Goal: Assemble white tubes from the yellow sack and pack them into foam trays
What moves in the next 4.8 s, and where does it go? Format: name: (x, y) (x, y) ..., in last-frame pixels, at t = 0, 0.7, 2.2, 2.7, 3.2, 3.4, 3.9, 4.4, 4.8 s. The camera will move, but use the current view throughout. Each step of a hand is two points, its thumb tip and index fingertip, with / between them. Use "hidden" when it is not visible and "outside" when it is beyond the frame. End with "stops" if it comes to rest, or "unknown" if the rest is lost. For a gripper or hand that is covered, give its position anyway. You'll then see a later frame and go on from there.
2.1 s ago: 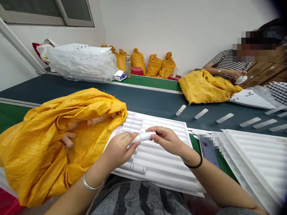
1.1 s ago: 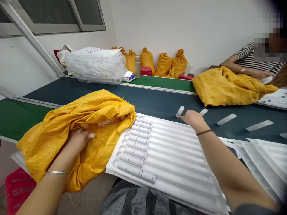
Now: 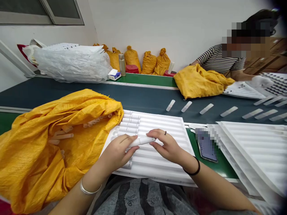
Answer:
white tube: (144, 140) (147, 139) (173, 103) stops
white tube: hidden hidden (136, 116) (139, 115) (146, 129) (140, 133) (146, 134) (142, 137) (148, 111)
translucent white inner tube: hidden hidden hidden hidden hidden (112, 137) (128, 138) hidden hidden
left hand: (135, 147)/(138, 138) (135, 147)/(141, 135) (89, 132)/(93, 133) unknown
right hand: (152, 143)/(147, 136) (149, 143)/(145, 132) (142, 116)/(141, 115) (140, 117)/(140, 114) (147, 130)/(144, 127) (143, 135)/(140, 129) (151, 137)/(145, 130) (147, 137)/(142, 131) (150, 114)/(149, 110)

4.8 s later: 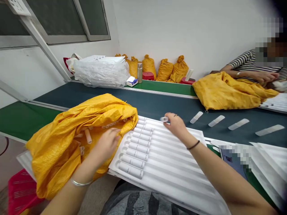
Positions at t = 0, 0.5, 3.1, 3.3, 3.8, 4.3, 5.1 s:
white tube: (165, 119) (178, 113) (209, 120) stops
white tube: hidden hidden hidden hidden (167, 147) (191, 155) (155, 157)
translucent white inner tube: hidden hidden hidden (116, 132) (143, 144) hidden hidden
left hand: (117, 138)/(121, 131) (110, 134)/(111, 131) (104, 129)/(103, 127) (117, 134)/(119, 129) (140, 148)/(148, 137) (148, 155)/(154, 146) (141, 167)/(152, 155)
right hand: (166, 123)/(165, 118) (172, 118)/(173, 120) (165, 120)/(168, 122) (151, 134)/(151, 134) (161, 149)/(155, 142) (169, 155)/(163, 147) (149, 171)/(150, 174)

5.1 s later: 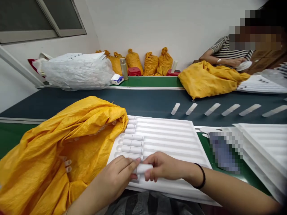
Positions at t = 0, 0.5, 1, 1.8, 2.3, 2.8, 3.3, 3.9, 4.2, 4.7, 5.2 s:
white tube: (143, 169) (162, 103) (173, 114) stops
white tube: hidden hidden hidden (147, 141) (142, 147) (148, 116) (164, 108) (169, 107) stops
white tube: hidden hidden hidden hidden hidden hidden hidden (126, 163) (132, 183) hidden (153, 164)
translucent white inner tube: hidden hidden (75, 146) (134, 152) hidden hidden hidden hidden hidden hidden hidden
translucent white inner tube: hidden hidden hidden hidden hidden hidden (83, 146) (127, 149) hidden hidden hidden
left hand: (135, 174)/(144, 159) (72, 163)/(74, 155) (83, 143)/(83, 142) (132, 159)/(135, 144) (136, 163)/(135, 143) (104, 152)/(104, 141) (84, 148)/(85, 144) (125, 154)/(128, 142) (137, 159)/(136, 141) (143, 163)/(145, 152) (139, 165)/(138, 151)
right hand: (143, 177)/(145, 179) (161, 107)/(163, 106) (157, 117)/(158, 119) (156, 152)/(145, 146) (151, 158)/(142, 153) (151, 121)/(150, 117) (160, 115)/(160, 116) (145, 148)/(138, 141) (152, 154)/(142, 146) (165, 157)/(158, 150) (152, 149)/(150, 146)

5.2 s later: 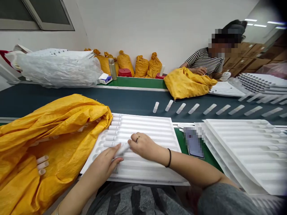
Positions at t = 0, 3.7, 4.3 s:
white tube: (123, 149) (170, 106) (170, 106)
translucent white inner tube: hidden (63, 143) (99, 140)
left hand: (118, 157)/(118, 145) (77, 141)/(70, 140) (101, 142)/(94, 135)
right hand: (132, 143)/(131, 141) (154, 128)/(152, 124) (123, 147)/(122, 143)

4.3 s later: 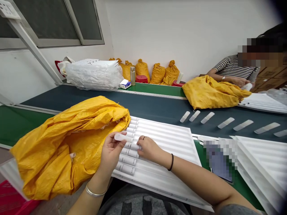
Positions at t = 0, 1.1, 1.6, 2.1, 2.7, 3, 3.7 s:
white tube: (136, 147) (157, 145) (176, 108) (173, 115) stops
translucent white inner tube: hidden hidden hidden (80, 145) (118, 138) (123, 141) hidden
left hand: (124, 140)/(119, 133) (147, 157)/(150, 143) unknown
right hand: (140, 149)/(138, 145) (159, 154)/(152, 146) (170, 113)/(171, 111) (172, 124)/(175, 125) (140, 144)/(138, 139) (147, 142)/(141, 135) (144, 142)/(142, 139)

